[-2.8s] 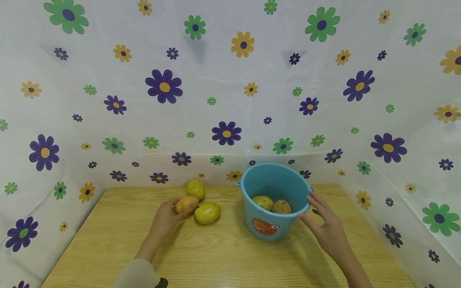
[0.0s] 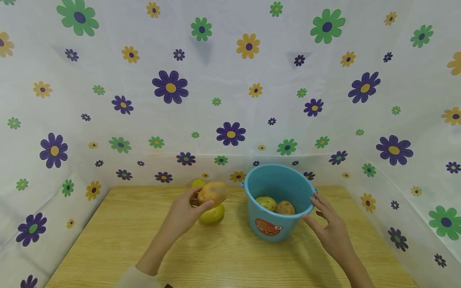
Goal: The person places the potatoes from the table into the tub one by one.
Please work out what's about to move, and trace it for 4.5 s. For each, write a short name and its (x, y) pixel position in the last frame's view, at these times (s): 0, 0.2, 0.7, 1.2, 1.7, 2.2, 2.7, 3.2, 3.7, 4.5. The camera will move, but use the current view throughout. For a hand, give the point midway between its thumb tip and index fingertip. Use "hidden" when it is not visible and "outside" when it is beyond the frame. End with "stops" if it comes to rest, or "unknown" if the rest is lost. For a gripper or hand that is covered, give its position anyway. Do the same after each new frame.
brown potato: (212, 193) (218, 191) (237, 185) (257, 182) (270, 182) (275, 185) (267, 196) (263, 202) stops
left hand: (210, 193) (216, 191) (234, 185) (253, 182) (265, 182) (270, 183) (269, 182) (265, 181) (244, 183) (213, 195)

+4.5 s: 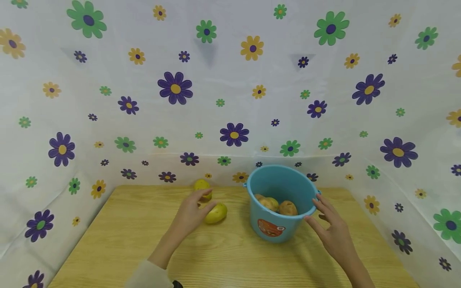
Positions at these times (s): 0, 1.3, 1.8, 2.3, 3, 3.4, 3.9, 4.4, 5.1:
yellow-green potato: (215, 214) (215, 214) (215, 212) (215, 212) (216, 211) (215, 211) (213, 208) (217, 204) (235, 190)
left hand: (216, 195) (208, 208) (211, 210) (212, 210) (214, 208) (214, 209) (212, 208) (215, 202) (233, 190)

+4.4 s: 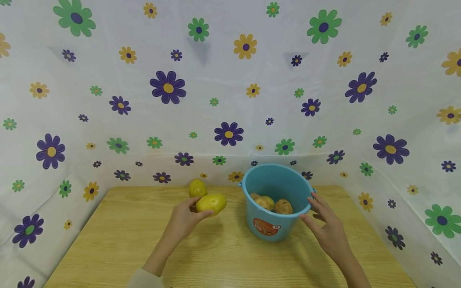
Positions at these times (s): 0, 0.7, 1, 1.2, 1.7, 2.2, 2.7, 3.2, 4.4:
yellow-green potato: (211, 204) (229, 189) (242, 184) (250, 183) (267, 180) (274, 179) (276, 183) (270, 195) (270, 195)
left hand: (210, 202) (228, 189) (240, 185) (249, 183) (266, 180) (274, 180) (274, 173) (269, 168) (222, 174)

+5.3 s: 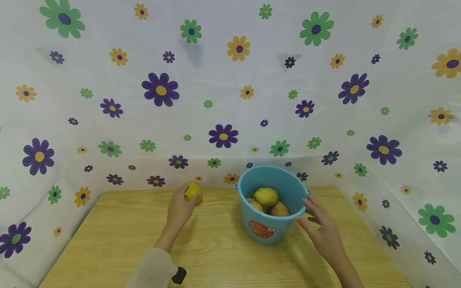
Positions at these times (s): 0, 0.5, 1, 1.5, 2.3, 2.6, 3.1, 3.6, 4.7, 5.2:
speckled yellow-green potato: (193, 193) (194, 192) (193, 191) (194, 191) (194, 193) (192, 195) (191, 198) (195, 198) (218, 192) (243, 189)
left hand: (197, 188) (195, 191) (195, 192) (196, 192) (194, 193) (193, 196) (192, 197) (196, 196) (219, 191) (243, 187)

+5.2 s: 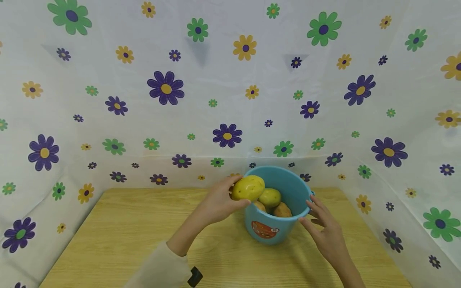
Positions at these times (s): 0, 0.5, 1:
speckled yellow-green potato: (248, 189) (271, 192) (282, 196)
left hand: (247, 187) (270, 191) (279, 195)

